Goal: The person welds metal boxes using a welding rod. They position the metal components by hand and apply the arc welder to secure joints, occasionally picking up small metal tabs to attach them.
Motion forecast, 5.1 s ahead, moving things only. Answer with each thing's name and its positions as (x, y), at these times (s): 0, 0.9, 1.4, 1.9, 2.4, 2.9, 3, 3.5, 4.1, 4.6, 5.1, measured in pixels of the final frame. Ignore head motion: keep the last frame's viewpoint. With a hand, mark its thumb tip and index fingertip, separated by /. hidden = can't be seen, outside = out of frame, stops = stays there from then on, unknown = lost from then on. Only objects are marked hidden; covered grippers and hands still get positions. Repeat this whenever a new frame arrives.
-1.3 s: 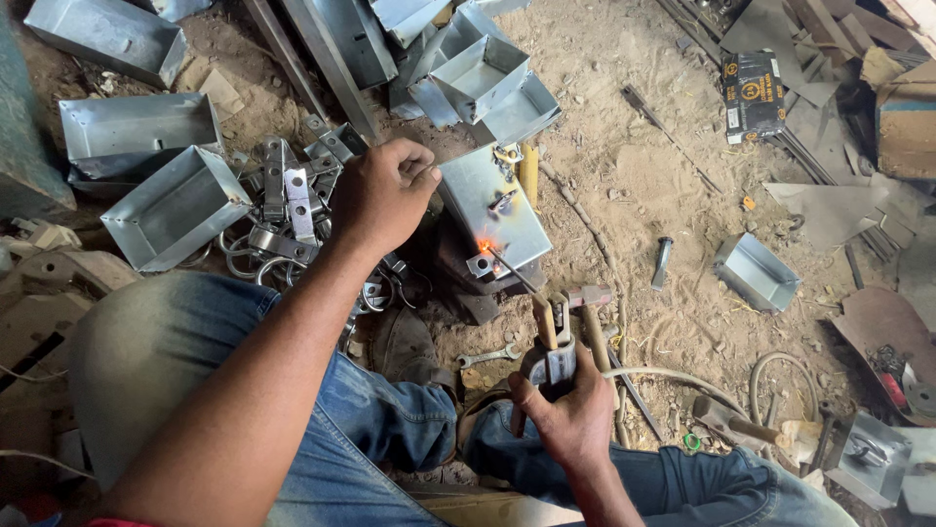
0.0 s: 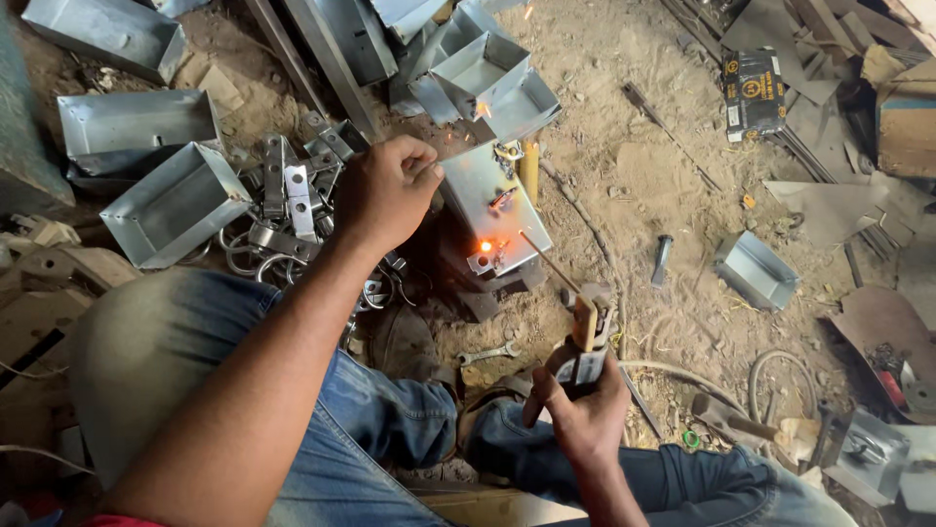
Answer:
welding electrode holder with rod: (584, 351) (572, 355) (647, 336) (630, 307) (625, 302) (618, 314) (619, 311) hidden hidden (676, 360) (676, 360)
left hand: (440, 171)/(430, 160) (437, 171)/(429, 161) (434, 167)/(426, 158) (418, 172)/(411, 161) (416, 179)/(407, 166) (425, 188)/(417, 175) (426, 187)/(418, 175) (428, 184)/(422, 182) (437, 182)/(434, 190) (445, 182)/(439, 185) (472, 227)/(455, 224)
right hand: (537, 372)/(559, 349) (529, 376)/(551, 364) (604, 346)/(630, 334) (632, 325)/(640, 307) (628, 319)/(637, 306) (632, 331)/(635, 312) (629, 318)/(643, 299) (584, 267)/(602, 233) (585, 330)/(598, 299) (586, 339)/(597, 307) (584, 341)/(595, 310)

